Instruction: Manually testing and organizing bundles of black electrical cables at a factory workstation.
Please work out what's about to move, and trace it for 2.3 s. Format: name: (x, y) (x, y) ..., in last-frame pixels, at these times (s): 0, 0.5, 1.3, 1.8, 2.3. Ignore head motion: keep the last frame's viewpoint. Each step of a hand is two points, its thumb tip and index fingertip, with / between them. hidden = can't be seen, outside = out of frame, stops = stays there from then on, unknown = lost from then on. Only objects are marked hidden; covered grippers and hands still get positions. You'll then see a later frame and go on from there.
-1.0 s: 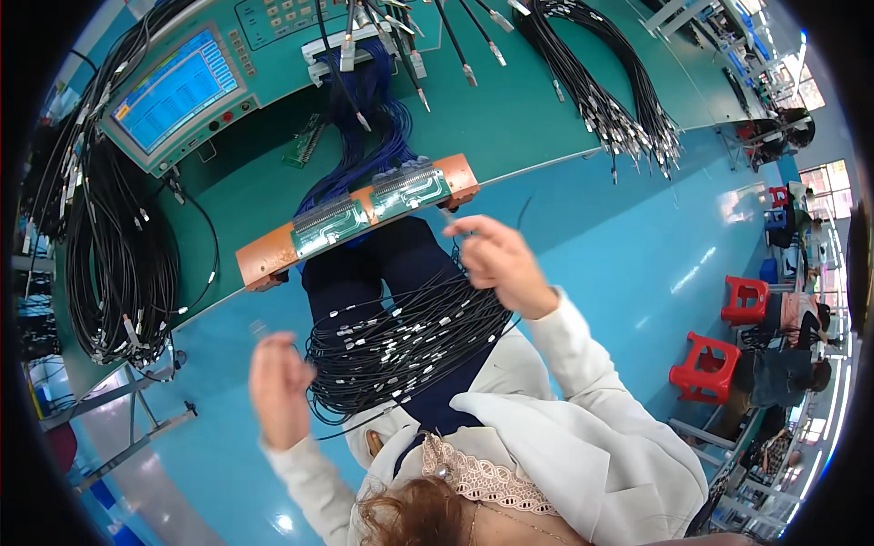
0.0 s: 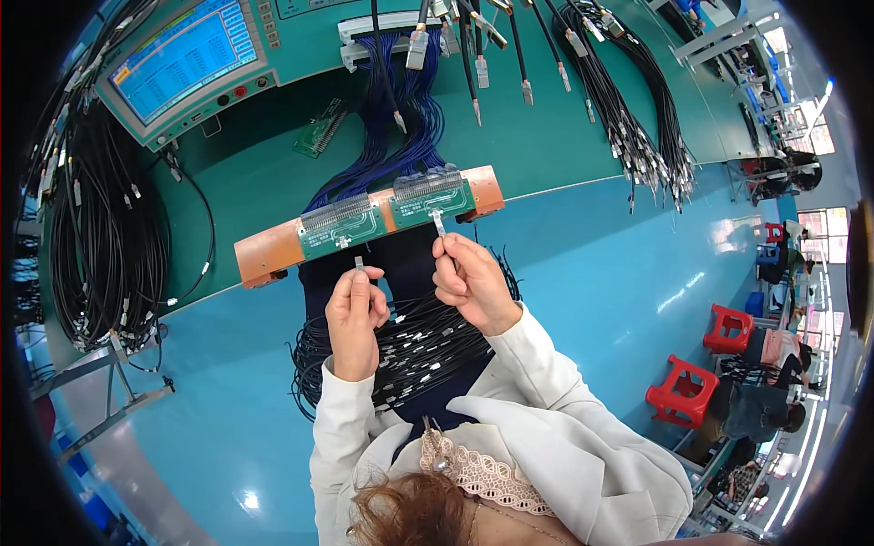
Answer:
black cable with silver connectors: (417, 382) (414, 361) (412, 353) (339, 410) (339, 410)
right hand: (451, 236)/(443, 252) (447, 228)/(434, 243) (443, 226)/(437, 241) (485, 230)/(476, 240) (396, 296)/(394, 307)

